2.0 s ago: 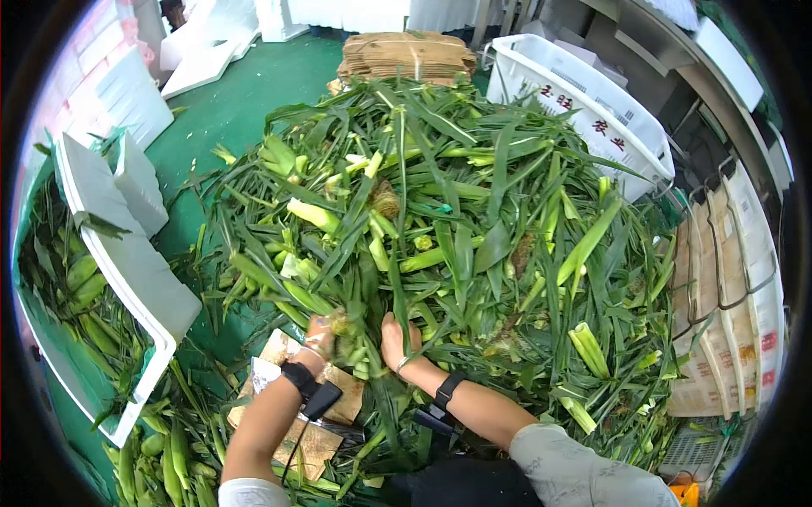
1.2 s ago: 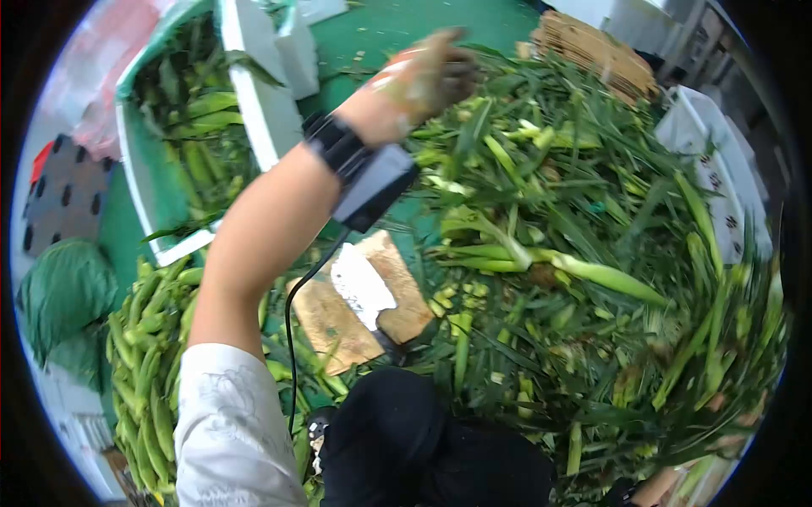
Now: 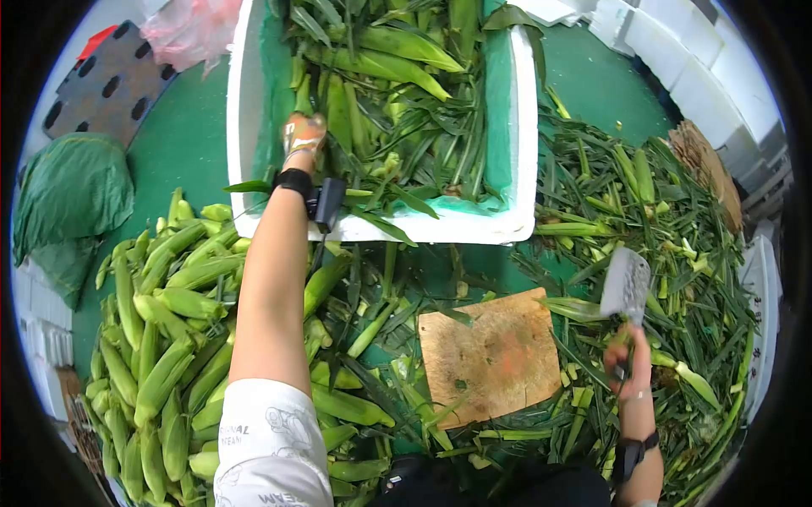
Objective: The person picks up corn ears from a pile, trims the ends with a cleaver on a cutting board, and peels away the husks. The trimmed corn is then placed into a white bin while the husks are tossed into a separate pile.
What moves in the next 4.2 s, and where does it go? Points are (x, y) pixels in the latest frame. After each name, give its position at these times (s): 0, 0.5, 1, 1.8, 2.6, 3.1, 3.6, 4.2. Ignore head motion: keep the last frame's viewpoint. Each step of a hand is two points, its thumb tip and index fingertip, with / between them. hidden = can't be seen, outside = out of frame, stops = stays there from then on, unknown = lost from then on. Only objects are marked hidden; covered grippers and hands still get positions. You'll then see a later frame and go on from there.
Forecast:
steel cleaver with black handle: (624, 294) (542, 306) (601, 325) (528, 359) (624, 313) (521, 367) (610, 317) (586, 358)
wooden cutting board: (490, 357) (490, 357) (490, 357) (490, 357) (490, 357) (490, 357) (490, 357) (517, 357)
green corn ear: (303, 104) (336, 179) (507, 353) (484, 364) (468, 376) (461, 377) (114, 425) hidden
left hand: (316, 117)/(303, 121) (331, 137)/(319, 144) (468, 396)/(453, 344) (465, 382)/(439, 387) (502, 379)/(498, 351) (463, 395)/(449, 373) (135, 431)/(108, 427) (470, 365)/(460, 340)
right hand: (632, 321)/(629, 336) (574, 354)/(580, 354) (584, 368)/(588, 365) (535, 400)/(543, 399) (611, 369)/(615, 379) (540, 402)/(548, 401) (598, 367)/(601, 368) (574, 397)/(583, 395)

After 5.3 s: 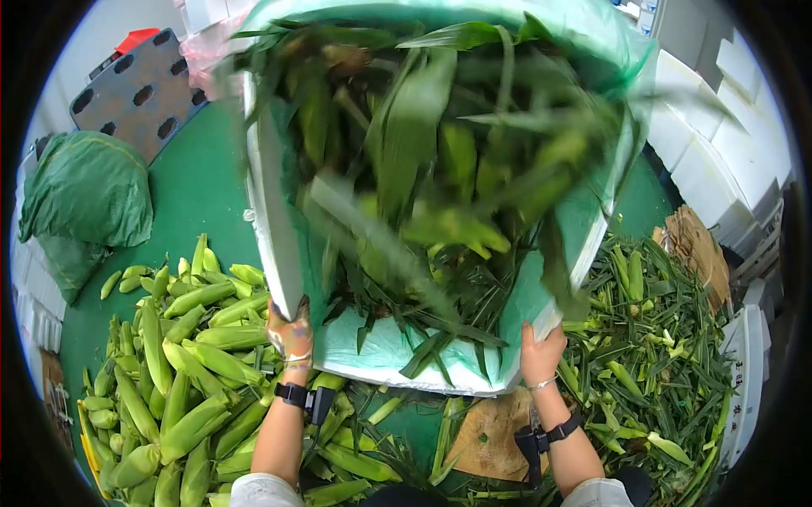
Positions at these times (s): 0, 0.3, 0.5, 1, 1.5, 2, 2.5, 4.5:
steel cleaver with black handle: (534, 425) (534, 425) (534, 425) (534, 425) (541, 423) (601, 411) (574, 417) (627, 406)
white foam box with green liner: (431, 196) (430, 174) (428, 192) (415, 204) stops
green corn ear: hidden (499, 287) (499, 287) (499, 287) (502, 262) (476, 386) (499, 436) (160, 465)
left hand: (303, 297)/(278, 290) (303, 269)/(298, 258) (309, 258)/(305, 247) (274, 330)/(266, 314) (522, 281)/(495, 259) (459, 459)/(435, 432) (467, 461)/(462, 448) outside/(163, 490)
right hand: (529, 320)/(547, 298) (532, 275)/(541, 263) (526, 256)/(540, 245) (638, 429)/(645, 423) (531, 479)/(547, 468) (617, 448)/(617, 446) (583, 464)/(586, 470) (613, 448)/(608, 458)

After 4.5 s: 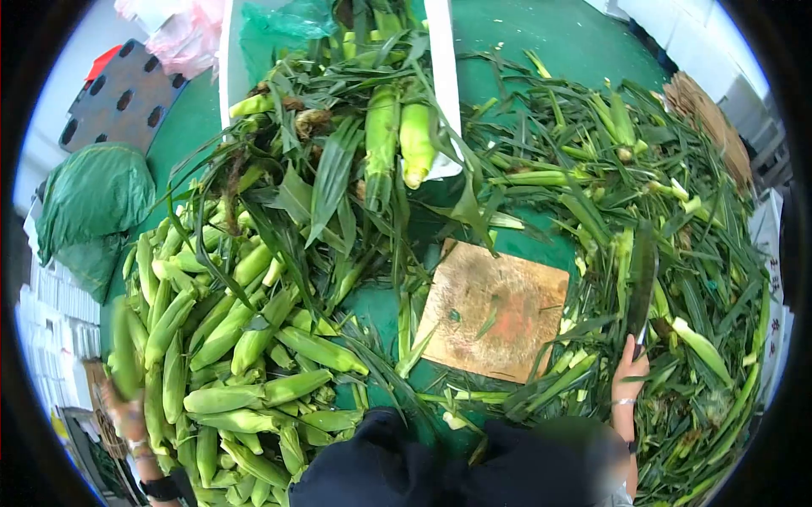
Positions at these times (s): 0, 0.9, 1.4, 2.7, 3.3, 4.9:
steel cleaver with black handle: (641, 281) (593, 331) (518, 365) (706, 317) (613, 242) (579, 328)
green corn ear: (417, 142) (401, 293) (464, 341) (469, 291) (377, 324) hidden
green corn ear: (382, 133) (382, 133) (382, 133) (382, 133) (382, 133) (404, 135)
left hand: (143, 384)/(120, 367) (387, 370)/(374, 329) (398, 378)/(403, 357) (438, 288)/(445, 283) (343, 338)/(344, 322) (405, 196)/(380, 164)
right hand: (627, 340)/(623, 355) (591, 379)/(592, 396) (546, 408)/(562, 409) (609, 355)/(596, 363) (571, 334)/(567, 340) (579, 376)/(586, 389)

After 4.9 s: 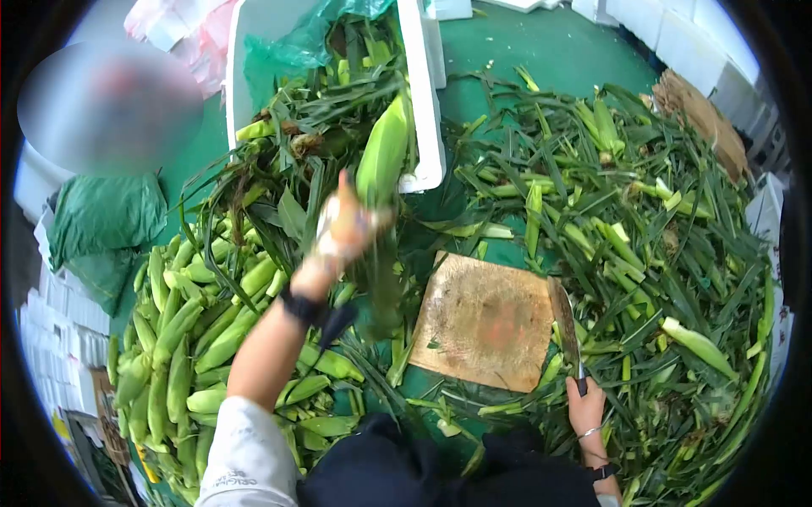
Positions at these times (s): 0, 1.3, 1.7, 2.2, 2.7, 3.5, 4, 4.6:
steel cleaver with black handle: (566, 330) (597, 238) (576, 296) (481, 320) (578, 302) (485, 316) (608, 203) (695, 198)
green corn ear: (383, 152) (448, 294) (350, 342) hidden hidden hidden hidden hidden
green corn ear: hidden hidden hidden hidden (257, 147) (453, 314) (452, 317) (460, 286)
left hand: (385, 206)/(365, 180) (431, 305)/(434, 289) (357, 364)/(347, 325) (168, 254)/(144, 225) (255, 164)/(244, 164) (444, 332)/(442, 309) (443, 335)/(441, 306) (429, 277)/(434, 271)
right hand: (571, 379)/(579, 392) (542, 331)/(543, 336) (572, 329)/(572, 349) (509, 377)/(520, 380) (583, 356)/(594, 351) (520, 366)/(535, 367) (557, 315)/(557, 323) (636, 306)/(621, 320)

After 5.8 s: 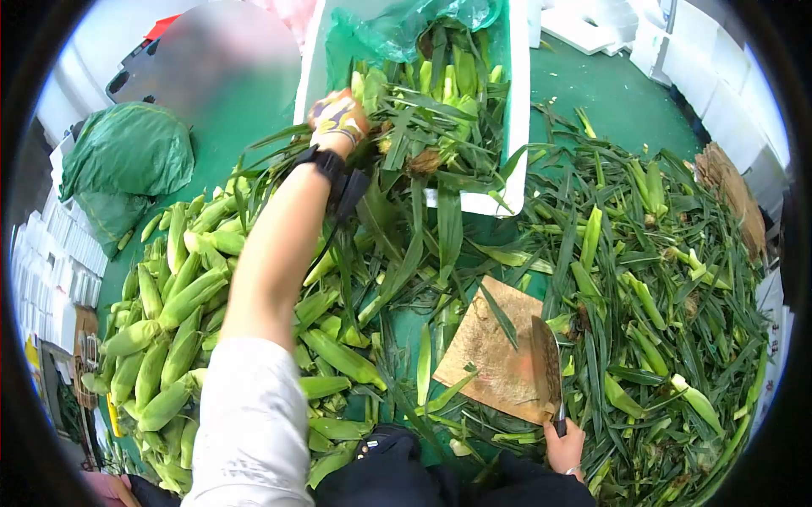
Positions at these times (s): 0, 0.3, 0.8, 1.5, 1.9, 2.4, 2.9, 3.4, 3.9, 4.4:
steel cleaver with black handle: (548, 368) (548, 385) (708, 287) (649, 285) (545, 354) (581, 355) (564, 388) (658, 288) (589, 348) (655, 329)
green corn ear: (349, 127) (336, 135) (507, 347) (496, 328) (489, 342) (76, 340) hidden hidden hidden hidden
green corn ear: hidden hidden hidden hidden hidden (345, 155) (345, 152) (485, 348) (452, 328) (476, 359)
left hand: (360, 113)/(352, 105) (320, 172)/(292, 157) (461, 368)/(444, 343) (502, 344)/(503, 324) (462, 351)/(467, 327) (85, 317)/(64, 307) (342, 179)/(328, 162) (448, 368)/(436, 352) (431, 370)/(431, 369) (458, 370)/(457, 347)
right hand: (548, 424)/(556, 435) (546, 440)/(555, 450) (632, 373)/(624, 380) (627, 353)/(622, 367) (547, 403)/(552, 412) (584, 402)/(589, 415) (565, 436)/(570, 449) (622, 376)/(618, 385) (577, 385)/(580, 398) (587, 393)/(585, 397)

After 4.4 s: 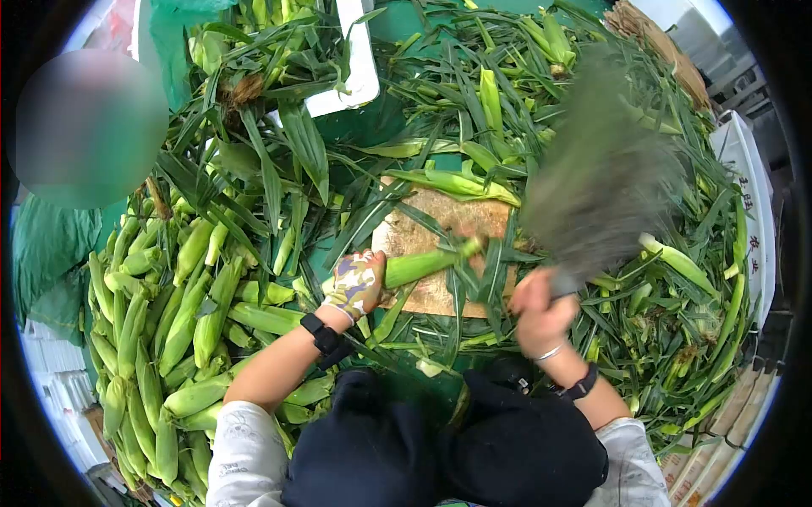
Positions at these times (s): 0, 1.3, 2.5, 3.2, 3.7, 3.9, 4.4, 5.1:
steel cleaver with black handle: (596, 184) (537, 288) (550, 196) (479, 248) (507, 258) (540, 241) (527, 258) (533, 234)
green corn ear: hidden (201, 77) (421, 246) (420, 300) (351, 264) (100, 339) hidden hidden
green corn ear: hidden hidden hidden hidden hidden (294, 38) (308, 19) (414, 257)
left hand: (387, 289)/(375, 265) (203, 76)/(207, 78) (435, 311)/(445, 274) (416, 318)/(411, 327) (309, 347)/(318, 330) (125, 375)/(115, 366) (301, 25)/(300, 16) (367, 283)/(367, 244)
right hand: (531, 279)/(532, 284) (556, 338)/(568, 353) (559, 258)/(563, 273) (501, 298)/(512, 309) (508, 303)/(514, 312) (549, 295)/(554, 305) (535, 315)/(544, 331) (539, 298)/(547, 312)

